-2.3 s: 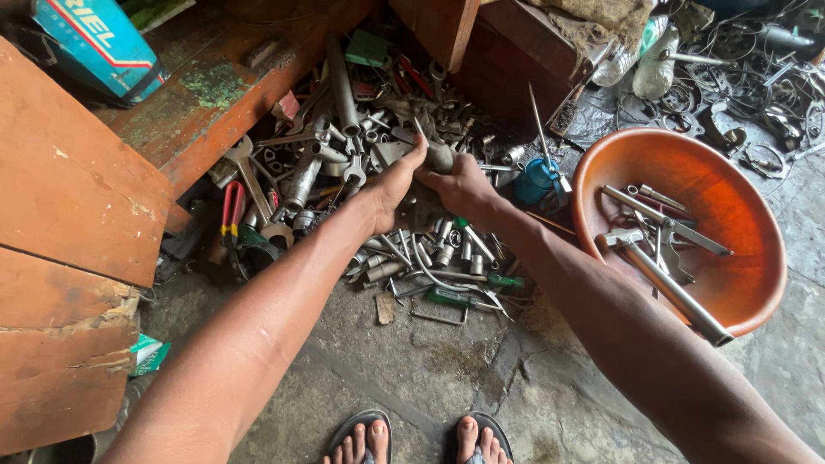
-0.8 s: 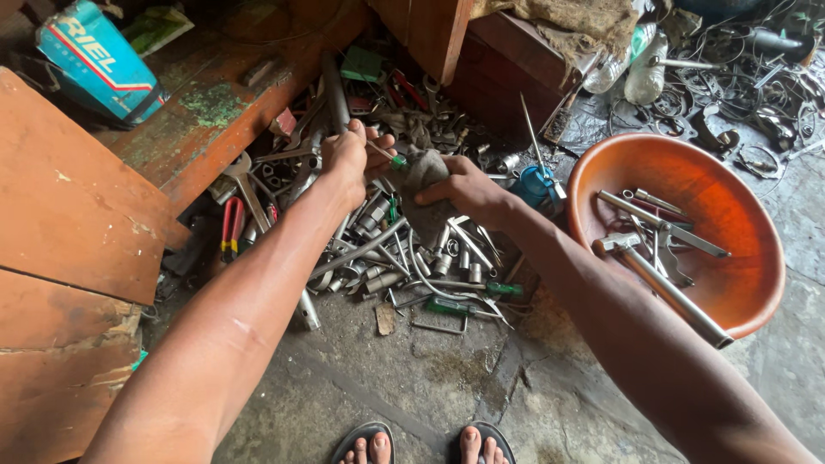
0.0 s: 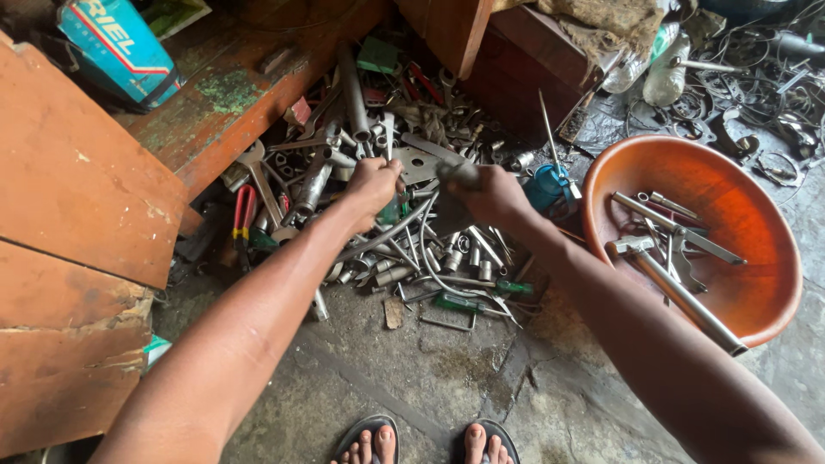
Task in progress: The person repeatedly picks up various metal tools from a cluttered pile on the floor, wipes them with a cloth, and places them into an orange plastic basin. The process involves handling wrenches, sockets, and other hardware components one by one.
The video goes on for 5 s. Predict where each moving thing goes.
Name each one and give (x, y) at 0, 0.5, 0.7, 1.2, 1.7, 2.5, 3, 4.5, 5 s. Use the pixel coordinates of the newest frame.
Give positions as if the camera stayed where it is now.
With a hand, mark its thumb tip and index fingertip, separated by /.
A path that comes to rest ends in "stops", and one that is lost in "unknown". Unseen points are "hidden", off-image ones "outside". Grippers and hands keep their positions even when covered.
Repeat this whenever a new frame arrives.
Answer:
green-handled screwdriver: (389, 174) (409, 182) (417, 185) (437, 193) (412, 189) (412, 194) (415, 193) (408, 221) (417, 233)
dirty grey cloth: (456, 180) (463, 156) (476, 148) (476, 159) (458, 172) (464, 184) (474, 177) (465, 194) (461, 178)
left hand: (402, 167)/(406, 181) (437, 204)/(427, 157) (438, 203)/(437, 165) (426, 202)/(429, 200) (406, 198)/(404, 197) (412, 211)/(414, 204) (414, 206)/(415, 208) (441, 189)/(431, 214) (439, 197)/(443, 214)
right hand: (448, 188)/(457, 186) (452, 161)/(443, 172) (463, 154)/(457, 165) (477, 158)/(467, 148) (454, 166)/(448, 165) (482, 147)/(466, 158) (491, 142)/(466, 152) (471, 158)/(454, 174) (465, 155)/(455, 169)

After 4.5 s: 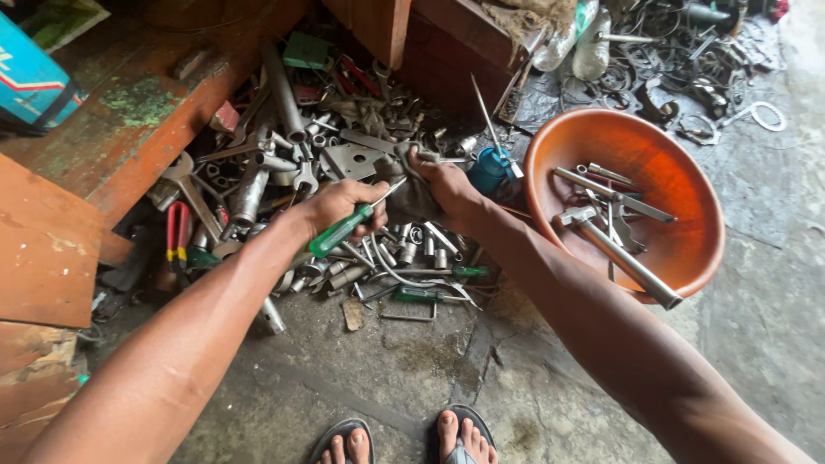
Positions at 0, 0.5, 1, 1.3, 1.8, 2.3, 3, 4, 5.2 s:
green-handled screwdriver: (355, 220) (366, 231) (486, 194) (599, 247) stops
dirty grey cloth: (410, 187) (405, 171) (422, 195) (431, 207) (444, 226) (473, 193) (464, 191) (423, 180) (434, 195)
slim steel wrench: hidden hidden hidden hidden (423, 182) (424, 180) (416, 179) (373, 149) (373, 162)
left hand: (385, 184)/(377, 210) (385, 193)/(391, 209) (477, 162)/(483, 175) (503, 179)/(503, 187) (330, 200)/(331, 198) (386, 208)/(393, 209) (392, 207)/(399, 200) (349, 133)/(349, 143) (344, 143)/(347, 155)
right hand: (411, 150)/(397, 168) (406, 148)/(398, 162) (411, 215)/(405, 233) (405, 227)/(414, 229) (436, 205)/(440, 208) (467, 172)/(475, 171) (470, 164)/(471, 196) (414, 181)/(422, 189) (419, 193)/(441, 211)

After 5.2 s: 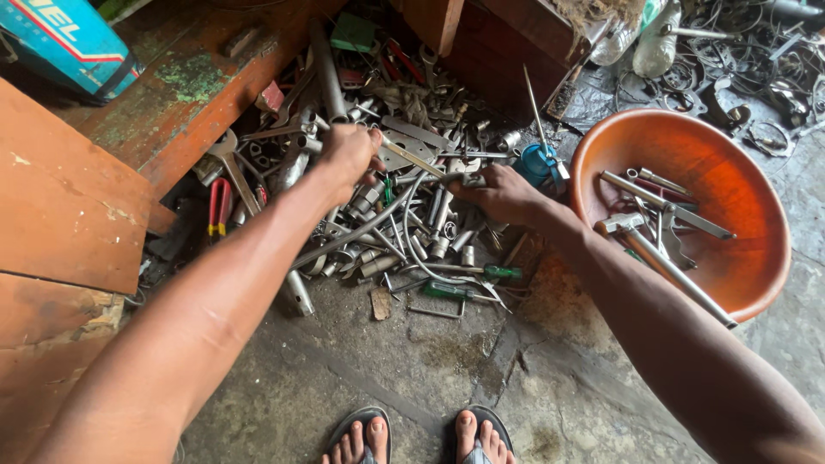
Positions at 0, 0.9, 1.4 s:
dirty grey cloth: (467, 193) (456, 189) (483, 203)
slim steel wrench: (407, 155) (388, 159) (387, 164)
right hand: (452, 190)/(472, 210) (452, 177)/(446, 167) (472, 193)/(471, 184)

